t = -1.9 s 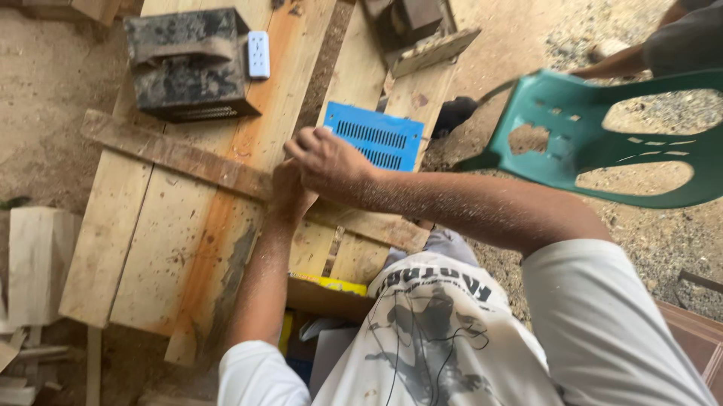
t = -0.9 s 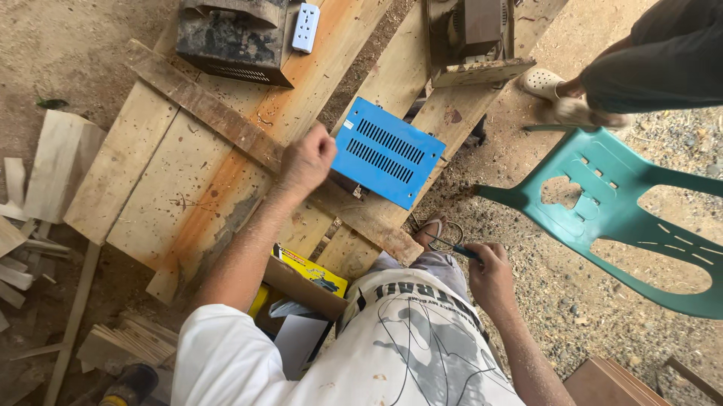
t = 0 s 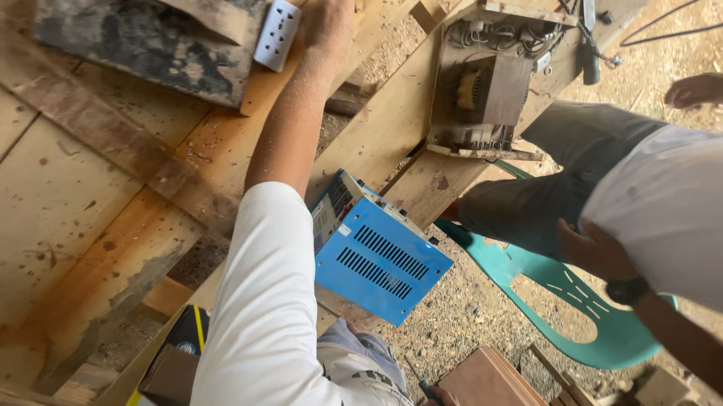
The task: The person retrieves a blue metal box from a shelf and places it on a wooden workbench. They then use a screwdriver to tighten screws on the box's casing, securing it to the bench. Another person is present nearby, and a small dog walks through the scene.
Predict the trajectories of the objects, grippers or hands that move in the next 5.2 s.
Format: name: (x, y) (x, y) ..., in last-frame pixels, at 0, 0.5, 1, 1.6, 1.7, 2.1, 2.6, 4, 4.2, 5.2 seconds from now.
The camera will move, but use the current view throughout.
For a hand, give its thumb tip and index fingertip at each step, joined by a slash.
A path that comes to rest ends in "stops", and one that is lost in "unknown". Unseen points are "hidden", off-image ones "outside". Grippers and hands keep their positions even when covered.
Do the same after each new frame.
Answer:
blue metal box with handle: (376, 254) (376, 254) (376, 254) (379, 249) (379, 251) (376, 244) (389, 231) (354, 257) (351, 257) (374, 279)
green-handled screwdriver: (424, 386) (423, 384) (440, 374) (450, 294) (441, 282) (447, 247) (454, 209) (403, 220) (451, 264) (437, 324)
left hand: (340, 23)/(340, 21) (332, 32)/(324, 27) (340, 68)/(339, 71) (304, 266)/(311, 242) (305, 264)/(315, 238) (299, 260)/(318, 243) (351, 282)/(314, 283) (324, 285)/(319, 295) (330, 291)/(304, 272) (418, 253)/(412, 220)
right hand: (544, 259)/(530, 250) (428, 392)/(429, 379) (434, 379)/(432, 377) (431, 295)/(436, 266) (424, 277)/(430, 255) (413, 246)/(413, 242) (421, 224)/(414, 223) (404, 243)/(399, 243) (445, 272)/(440, 269) (442, 331)/(434, 332)

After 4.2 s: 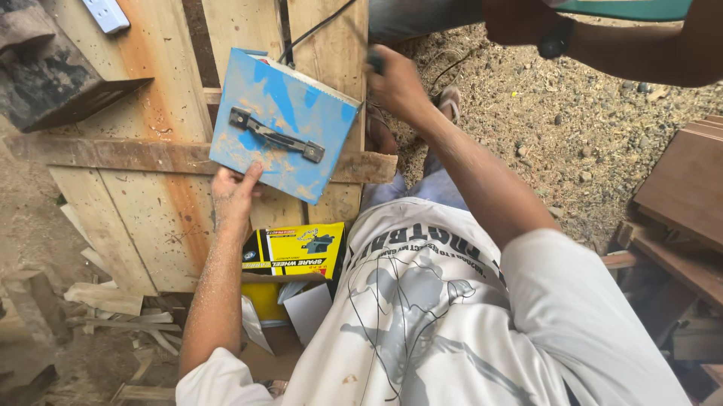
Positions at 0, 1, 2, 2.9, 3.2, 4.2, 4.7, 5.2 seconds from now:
blue metal box with handle: (285, 125) (304, 131) (294, 122) (298, 122) (296, 121) (292, 148) stops
green-handled screwdriver: (371, 56) (398, 131) (400, 119) (397, 126) (394, 123) (400, 127) stops
left hand: (259, 163)/(244, 162) (310, 75)/(250, 47) (301, 70)/(240, 41) (303, 72)/(243, 42) (303, 69)/(242, 43) (393, 115)/(399, 119) (410, 123)/(407, 132) (373, 123)/(373, 114)
right hand: (365, 71)/(369, 72) (407, 134)/(405, 141) (407, 127)/(409, 128) (394, 134)/(408, 121) (404, 128)/(409, 131) (419, 132)/(409, 135) (415, 145)/(424, 138) (415, 141)/(426, 132)

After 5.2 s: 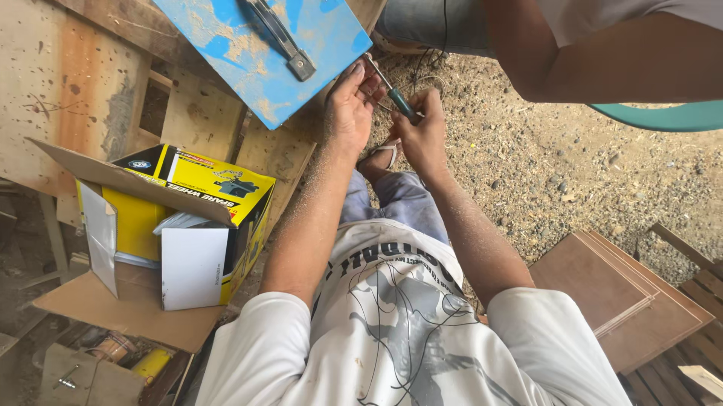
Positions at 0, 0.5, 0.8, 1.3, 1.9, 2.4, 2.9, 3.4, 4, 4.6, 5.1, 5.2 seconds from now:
green-handled screwdriver: (393, 92) (388, 92) (384, 88) (389, 89) (450, 157) (457, 163) (455, 166) (448, 173) (440, 175) (371, 85) outside outside
left hand: (361, 74)/(364, 65) (363, 65)/(370, 59) (355, 69)/(370, 58) (365, 61)/(373, 55) (361, 63)/(368, 59) (368, 52)/(374, 63) (370, 50)/(373, 59) (371, 48)/(373, 59) outside outside outside outside
right hand: (396, 113)/(410, 110) (390, 110)/(403, 103) (390, 106)/(397, 107) (397, 105)/(404, 96) (449, 169)/(462, 163) (455, 178)/(469, 172) (451, 181)/(467, 175) (444, 188)/(460, 181) (431, 189)/(451, 185) (361, 107)/(375, 99) outside outside

